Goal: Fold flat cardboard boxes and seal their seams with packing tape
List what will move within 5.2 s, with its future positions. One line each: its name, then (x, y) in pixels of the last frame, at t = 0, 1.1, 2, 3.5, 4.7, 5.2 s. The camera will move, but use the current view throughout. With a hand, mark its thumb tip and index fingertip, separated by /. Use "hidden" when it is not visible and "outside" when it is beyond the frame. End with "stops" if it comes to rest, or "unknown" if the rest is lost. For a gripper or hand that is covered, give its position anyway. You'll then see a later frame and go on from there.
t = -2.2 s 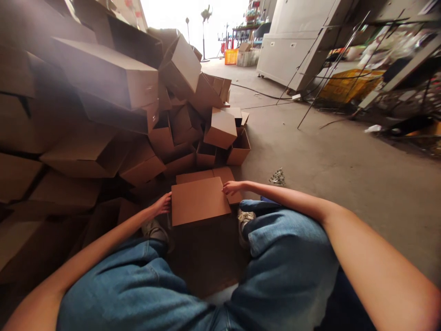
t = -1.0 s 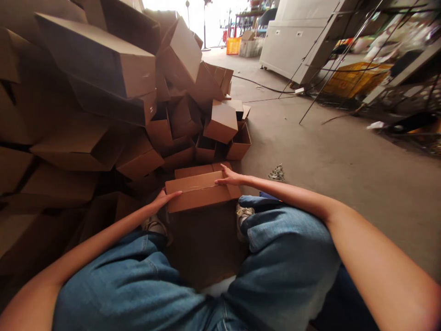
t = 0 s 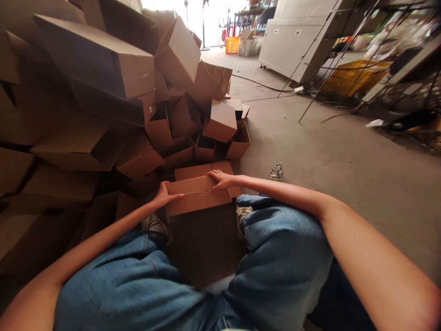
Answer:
left hand: (183, 194)/(170, 183) (183, 194)/(180, 191) stops
right hand: (212, 191)/(205, 176) (213, 192)/(206, 175) (215, 191)/(205, 176) (188, 193)/(191, 171) (200, 191)/(200, 166) (205, 192)/(206, 170)

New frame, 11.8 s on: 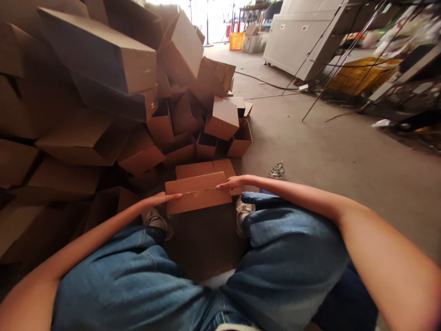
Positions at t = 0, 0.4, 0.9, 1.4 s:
brown cardboard box: (198, 192) (195, 181) (195, 173) (201, 186)
left hand: (181, 194)/(177, 193) (179, 186)/(174, 184) (174, 185)/(171, 178) (176, 194)/(177, 201)
right hand: (216, 189)/(226, 191) (215, 179)/(224, 181) (226, 170)/(220, 177) (220, 184)/(224, 183)

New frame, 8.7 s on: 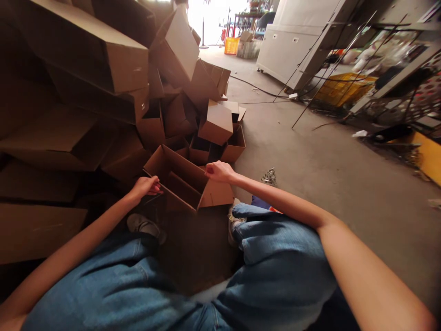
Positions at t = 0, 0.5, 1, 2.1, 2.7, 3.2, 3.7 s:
brown cardboard box: (178, 178) (173, 171) (182, 183) (184, 183) (182, 186) (189, 183) (188, 186)
right hand: (206, 174)/(207, 174) (212, 157)/(212, 158) (215, 166)/(215, 167) (217, 180)/(221, 184) (215, 183)/(217, 182) (219, 172)/(222, 174) (214, 182)/(219, 182)

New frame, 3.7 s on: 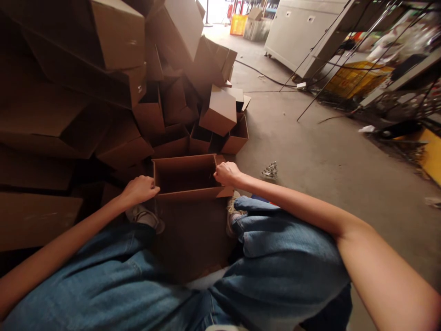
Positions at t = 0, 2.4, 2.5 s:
left hand: (156, 187)/(151, 192) (181, 205)/(175, 199) (180, 206)/(175, 198)
right hand: (215, 174)/(219, 174) (200, 182)/(207, 180) (198, 181)/(209, 182)

